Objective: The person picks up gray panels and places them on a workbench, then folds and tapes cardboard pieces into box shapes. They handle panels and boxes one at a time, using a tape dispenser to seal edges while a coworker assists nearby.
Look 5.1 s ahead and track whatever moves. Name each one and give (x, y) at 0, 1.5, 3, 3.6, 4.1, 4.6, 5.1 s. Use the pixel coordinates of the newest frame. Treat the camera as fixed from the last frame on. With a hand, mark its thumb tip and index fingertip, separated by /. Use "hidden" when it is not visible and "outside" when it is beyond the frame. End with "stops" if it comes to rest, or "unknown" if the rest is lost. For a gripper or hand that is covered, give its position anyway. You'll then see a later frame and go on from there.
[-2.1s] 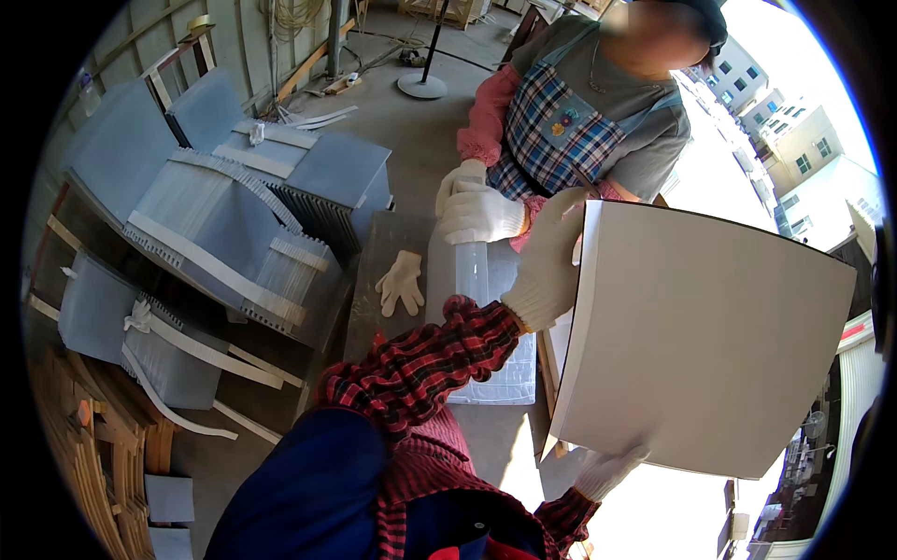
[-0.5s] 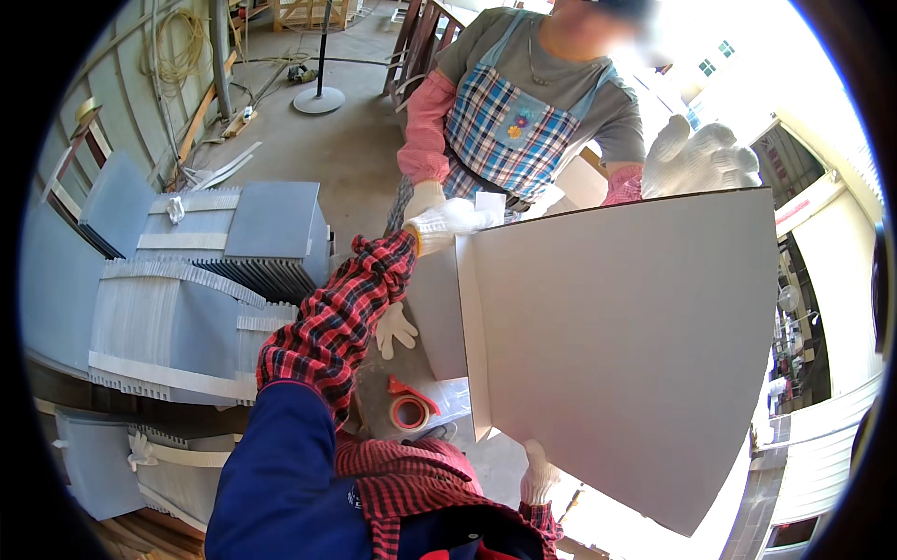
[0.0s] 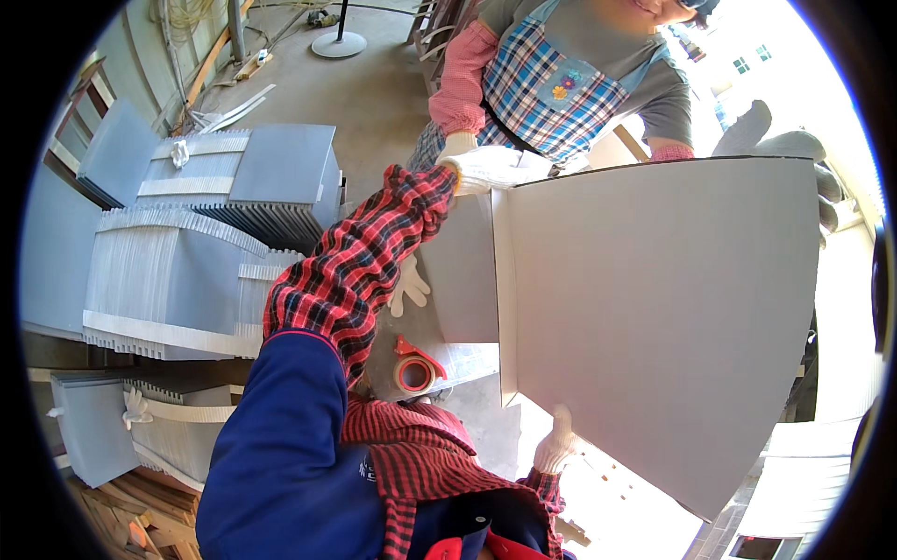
white cardboard box: (652, 315) (679, 342) (636, 269) (636, 308) (634, 303) (636, 303) (629, 291)
left hand: (533, 179)/(533, 176) (606, 203)/(619, 197) (526, 152)/(521, 148) (517, 171)/(524, 165) (500, 197)/(523, 167) (456, 199)/(507, 181) (482, 176)/(486, 168)
right hand: (558, 410)/(566, 402) (622, 445)/(618, 423) (596, 356)/(602, 342) (575, 394)/(576, 383) (571, 402)/(581, 391) (565, 386)/(573, 385) (572, 380)/(578, 375)

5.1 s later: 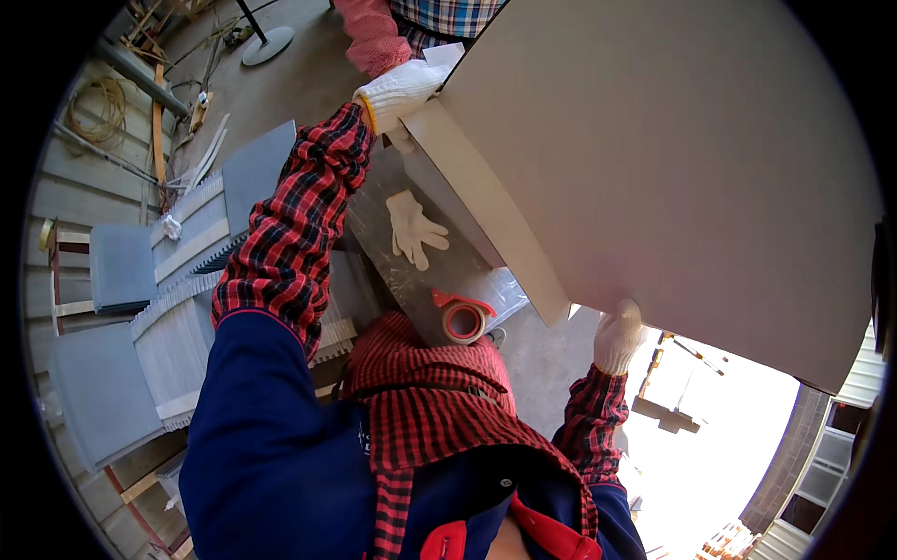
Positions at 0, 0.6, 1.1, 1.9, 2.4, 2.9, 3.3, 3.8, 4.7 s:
white cardboard box: (652, 168) (632, 167) (591, 147) (557, 137) (568, 148) (508, 184) (490, 195) (468, 177) (495, 195)
left hand: (440, 100)/(443, 88) (404, 67)/(416, 75) (390, 88)/(394, 96) outside (549, 10)/(547, 16) (511, 117)/(506, 121) (474, 138)/(479, 132) (400, 240)/(404, 232) (496, 172)/(456, 137)
right hand: (616, 289)/(623, 280) (580, 270)/(587, 261) (544, 255)/(550, 247) (523, 239)/(535, 229) (521, 257)/(540, 231) (576, 162)/(573, 157) (549, 171)/(547, 165) (566, 172)/(560, 165) (538, 218)/(538, 187)

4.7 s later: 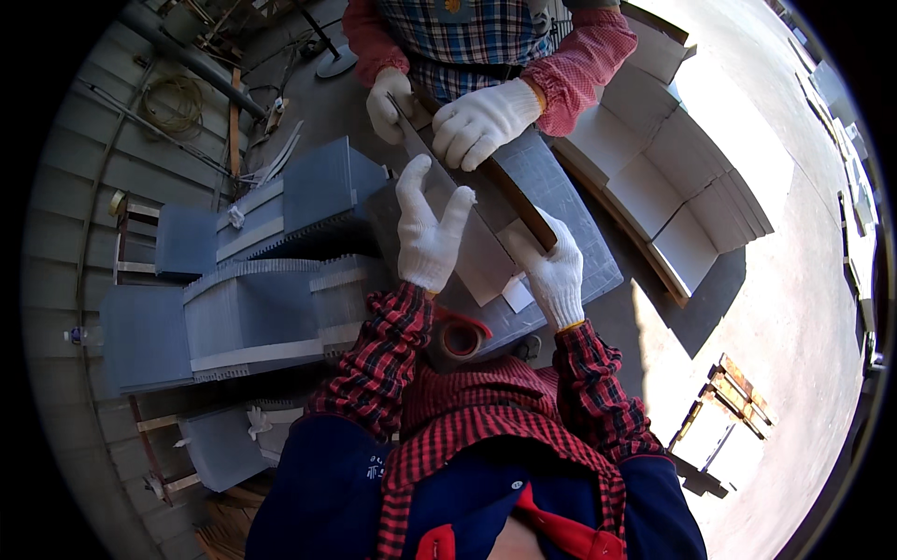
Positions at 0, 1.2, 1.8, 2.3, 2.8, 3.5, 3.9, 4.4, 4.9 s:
white cardboard box: (479, 217) (466, 217) (457, 216) (468, 202) (453, 198) (452, 207) (399, 198) stops
red tape dispenser: (458, 336) (458, 336) (458, 336) (466, 336) (472, 334) (553, 389) (488, 293) (436, 256) (408, 238)
left hand: (468, 194)/(429, 161) (478, 219)/(458, 206) (512, 253)/(553, 226) (510, 266)/(544, 240) (520, 265)/(533, 241) (516, 278)/(536, 240) (434, 237)/(468, 260) (398, 176)/(449, 201) (418, 212)/(453, 203)
right hand: (523, 242)/(527, 210) (496, 283)/(505, 237) (509, 273)/(511, 248) (474, 353)/(509, 325) (483, 329)/(499, 322) (568, 408)/(583, 375) (534, 304)/(558, 255) (500, 269)/(510, 215) (494, 268)/(485, 215)

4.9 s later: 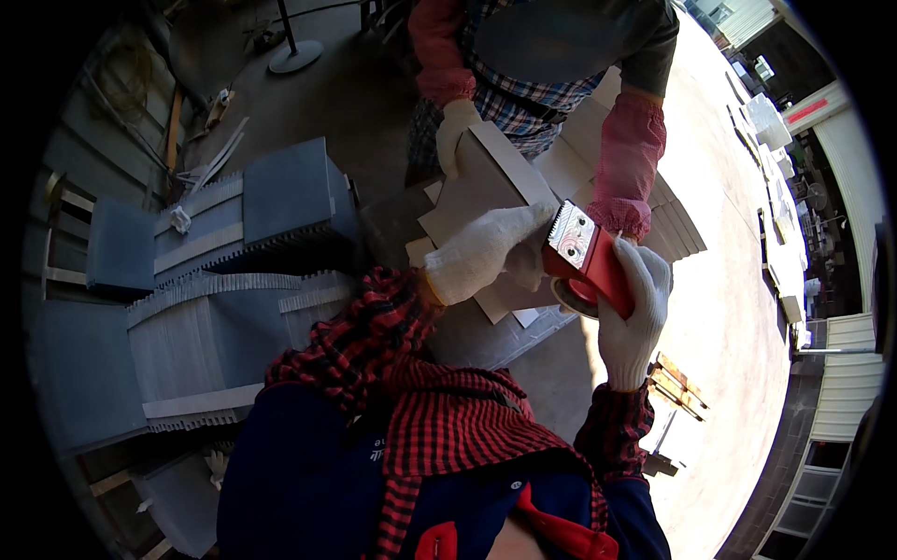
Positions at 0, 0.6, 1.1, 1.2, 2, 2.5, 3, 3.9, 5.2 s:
white cardboard box: (484, 203) (484, 203) (484, 203) (484, 203) (484, 203) (499, 238) (526, 265) (535, 252) (508, 240)
red tape dispenser: (586, 263) (610, 252) (544, 196) (536, 197) (536, 198) (572, 243) (639, 366) (547, 394) (481, 341)
left hand: (552, 236)/(558, 229) (493, 116)/(478, 139) (458, 134)/(451, 142) (456, 141)/(450, 149) (455, 299)/(470, 287) (473, 193)/(508, 145) (519, 268)/(572, 223) (577, 289)/(597, 272) (547, 312)/(550, 296)
right hand: (605, 288)/(619, 247) (631, 287)/(637, 245) (571, 230)/(560, 186) (564, 230)/(557, 188) (561, 229)/(556, 186) (589, 261)/(585, 218) (638, 382)/(648, 348) (542, 393)/(542, 378) (530, 265)/(553, 210)

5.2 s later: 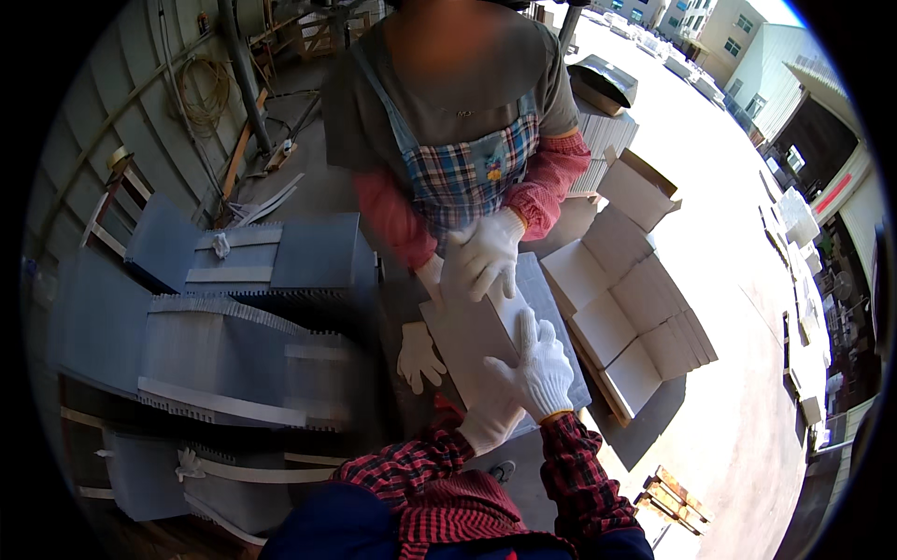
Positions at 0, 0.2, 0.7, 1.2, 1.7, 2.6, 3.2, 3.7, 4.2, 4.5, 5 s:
white cardboard box: (484, 333) (482, 335) (481, 323) (513, 318) (509, 340) (494, 330) (503, 327) (519, 319) (522, 321) (521, 321) (527, 327)
left hand: (517, 408)/(522, 393) (515, 428)/(514, 412) (478, 380)/(503, 370) (478, 381)/(488, 368) (488, 390)/(475, 390) (575, 388)/(540, 397) (549, 376)/(521, 388) (569, 383)/(555, 352) (568, 377)/(545, 361) (562, 376)/(536, 363) (544, 364)/(533, 348)
right hand: (495, 358)/(526, 310) (502, 357)/(525, 306) (509, 345)/(531, 297) (571, 326)/(583, 285) (577, 339)/(568, 329) (554, 386)/(544, 392) (567, 362)/(555, 366) (577, 349)/(553, 349) (580, 360)/(556, 358) (584, 357)/(559, 354) (582, 357)/(559, 344)

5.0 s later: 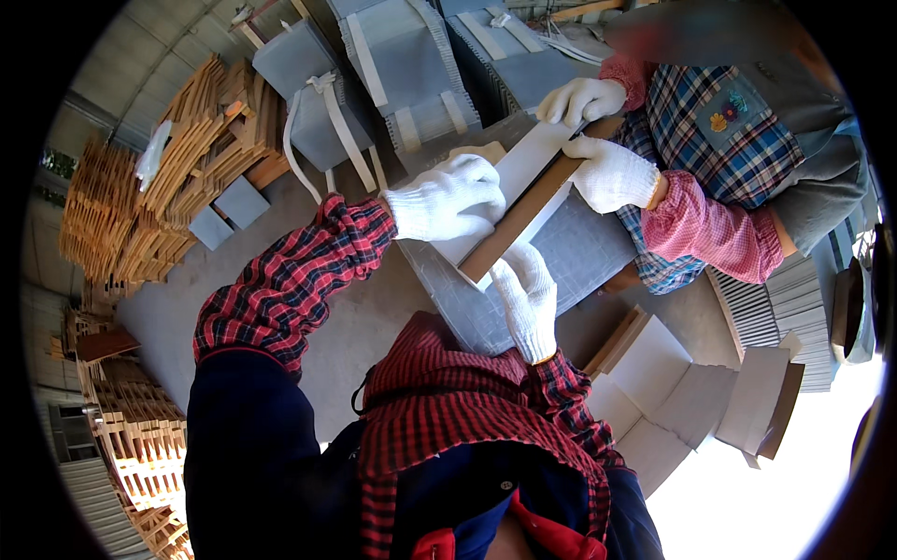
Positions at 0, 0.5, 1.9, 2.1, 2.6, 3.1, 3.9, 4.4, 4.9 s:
white cardboard box: (516, 203) (524, 185) (514, 204) (515, 191) (517, 190) (523, 251) (513, 243) (512, 220) (454, 144)
red tape dispenser: (411, 197) (411, 197) (411, 197) (411, 197) (411, 197) (411, 197) (413, 251) (347, 254) (364, 164)
left hand: (473, 225)/(485, 202) (490, 217)/(491, 189) (541, 207)/(553, 214) (531, 196)/(562, 210) (531, 192)/(567, 210) (510, 248)/(543, 270) (491, 259)/(531, 283) (456, 261)/(488, 257) (470, 108)/(457, 176)
right hand: (491, 266)/(504, 237) (459, 247)/(513, 212) (496, 216)/(525, 198) (507, 201)/(530, 191) (511, 202)/(535, 194) (424, 251)/(448, 242) (413, 262)/(427, 271) (333, 282)/(385, 293) (379, 247)/(429, 221)

